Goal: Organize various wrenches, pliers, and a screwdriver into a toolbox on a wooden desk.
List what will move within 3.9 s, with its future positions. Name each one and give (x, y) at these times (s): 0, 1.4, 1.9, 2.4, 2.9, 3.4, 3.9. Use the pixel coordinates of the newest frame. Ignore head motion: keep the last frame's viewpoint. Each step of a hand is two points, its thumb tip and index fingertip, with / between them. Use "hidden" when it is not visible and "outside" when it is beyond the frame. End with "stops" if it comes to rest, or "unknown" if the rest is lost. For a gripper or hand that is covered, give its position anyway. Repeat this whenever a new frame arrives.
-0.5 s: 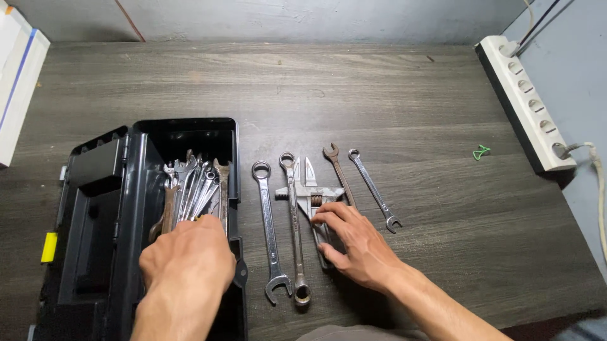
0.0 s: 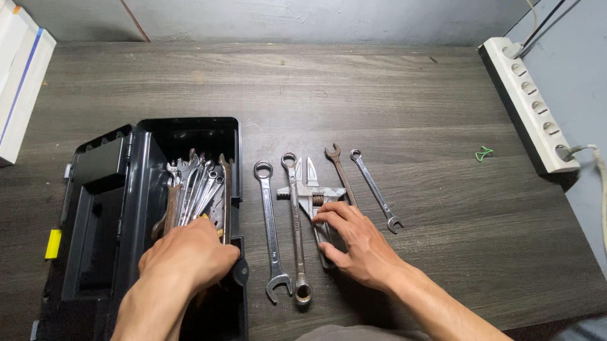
tarnished silver combination wrench: (227, 210) (300, 187) (278, 202) (268, 204) stops
left hand: (222, 259)/(207, 252) (296, 214)/(310, 223) (286, 227)/(291, 235) (308, 240)/(248, 230) (230, 194)/(213, 192) (228, 214)/(212, 227) (224, 225)/(209, 235)

